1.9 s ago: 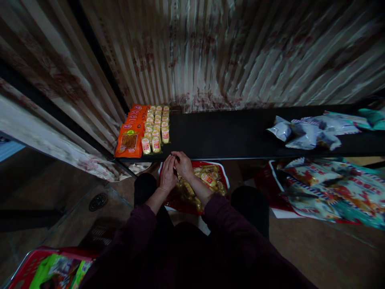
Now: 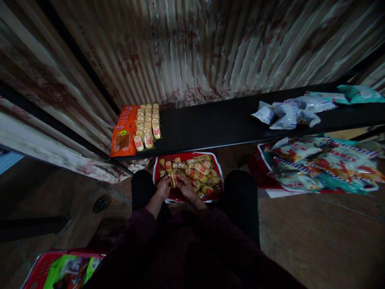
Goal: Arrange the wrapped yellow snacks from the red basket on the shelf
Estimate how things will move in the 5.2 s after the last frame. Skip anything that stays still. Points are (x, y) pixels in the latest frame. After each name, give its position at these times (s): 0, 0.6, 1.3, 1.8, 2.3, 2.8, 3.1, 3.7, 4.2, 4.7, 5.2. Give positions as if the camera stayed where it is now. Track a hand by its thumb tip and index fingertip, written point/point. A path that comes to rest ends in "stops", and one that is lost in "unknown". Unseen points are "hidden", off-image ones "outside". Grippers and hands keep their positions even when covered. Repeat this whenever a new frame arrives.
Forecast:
yellow wrapped snack with red label: (173, 180) (174, 178) (174, 177) (174, 176) (174, 175) (173, 175) (174, 175) (175, 177) (177, 178) (178, 173) (178, 174)

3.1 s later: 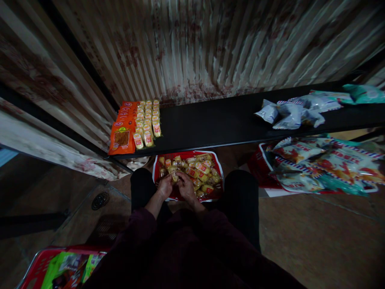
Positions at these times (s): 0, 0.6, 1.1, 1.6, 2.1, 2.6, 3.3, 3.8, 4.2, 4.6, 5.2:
yellow wrapped snack with red label: (174, 174) (175, 176) (177, 176) (178, 172) (178, 172) (178, 170) (176, 166) (175, 163) (173, 159) (168, 153) (164, 146)
left hand: (173, 175)/(173, 173) (173, 176)/(175, 173) (176, 176)/(173, 176) (177, 178)/(174, 176) (177, 178)/(175, 174) (175, 177)/(174, 172) (173, 174)/(172, 169) (172, 172)/(170, 166) (170, 168)/(168, 162) (165, 161)/(164, 157) (162, 153)/(162, 150)
right hand: (180, 181)/(175, 174) (175, 180)/(176, 174) (176, 180)/(176, 175) (180, 178)/(180, 172) (181, 176)/(179, 172) (180, 176)/(179, 171) (178, 173)/(179, 165) (178, 169)/(178, 162) (176, 165)/(176, 158) (172, 161)/(172, 153) (168, 154)/(168, 146)

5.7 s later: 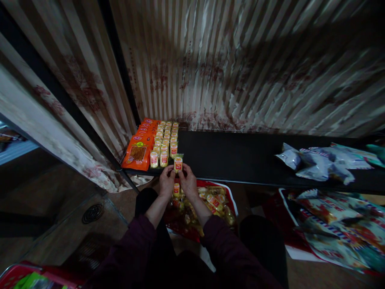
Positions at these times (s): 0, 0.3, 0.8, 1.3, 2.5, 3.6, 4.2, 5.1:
yellow wrapped snack with red label: (178, 164) (177, 160) (175, 157) stops
left hand: (175, 171)/(175, 167) (174, 170)/(174, 163) (172, 170)/(175, 163) (172, 170)/(176, 162) (171, 170)/(175, 162) (184, 211)/(190, 204) (184, 217)/(188, 207) (188, 210)/(185, 204)
right hand: (180, 170)/(180, 164) (179, 166)/(180, 159) (178, 163)/(179, 158) (178, 162)/(178, 157) (177, 161)/(178, 155) (189, 197)/(185, 193) (194, 213)/(189, 202) (192, 206)/(188, 200)

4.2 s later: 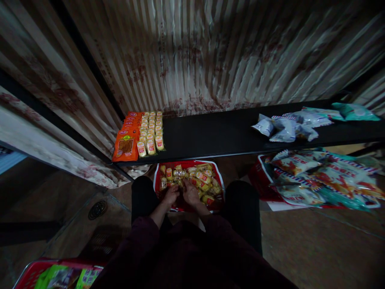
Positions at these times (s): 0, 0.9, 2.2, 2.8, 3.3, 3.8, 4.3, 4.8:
yellow wrapped snack with red label: (180, 184) (179, 184) (181, 178) (182, 174) stops
left hand: (178, 195)/(180, 186) (180, 188)/(177, 183) (180, 182)/(178, 175) (181, 179)/(178, 178) stops
right hand: (186, 189)/(181, 181) (184, 184)/(180, 180) (184, 179)/(184, 175) (186, 176)/(185, 170) stops

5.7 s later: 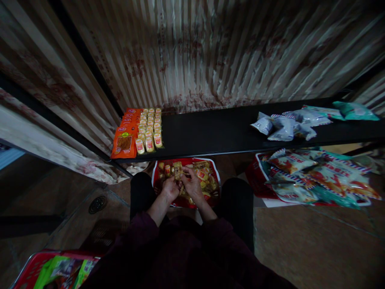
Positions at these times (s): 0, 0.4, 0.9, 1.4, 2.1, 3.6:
yellow wrapped snack with red label: (177, 172) (179, 172) (179, 170) (178, 168) (167, 154) (159, 143)
left hand: (176, 176)/(177, 173) (178, 174)/(175, 173) (179, 176)/(176, 175) (177, 177)/(174, 172) (164, 163)/(163, 157) (155, 153)/(156, 145)
right hand: (183, 175)/(181, 169) (183, 174)/(182, 170) (180, 176)/(182, 170) (180, 173)/(179, 168) (168, 160)/(167, 152) (162, 148)/(163, 141)

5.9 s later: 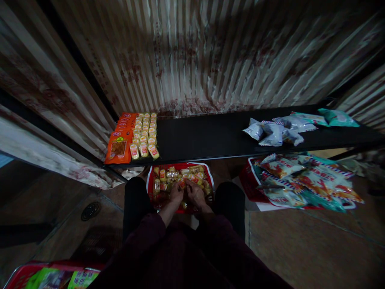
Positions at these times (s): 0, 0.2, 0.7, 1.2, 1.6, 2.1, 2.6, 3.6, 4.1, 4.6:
yellow wrapped snack with red label: (182, 185) (182, 185) (183, 181) (182, 178) (182, 175) (181, 174) (181, 173) (180, 164) (177, 158) (175, 151)
left hand: (181, 190)/(182, 183) (181, 191)/(181, 183) (181, 189)/(181, 179) (183, 184)/(180, 179) (185, 181)/(181, 176) (181, 179)/(180, 175) (178, 178)/(177, 174) unknown
right hand: (189, 187)/(185, 181) (187, 186)/(186, 181) (186, 185)/(185, 180) (188, 181)/(187, 178) (187, 179)/(186, 176) (186, 177)/(183, 173) (189, 176)/(185, 172) (183, 170)/(181, 165) (180, 165)/(177, 159) (180, 156)/(178, 152)

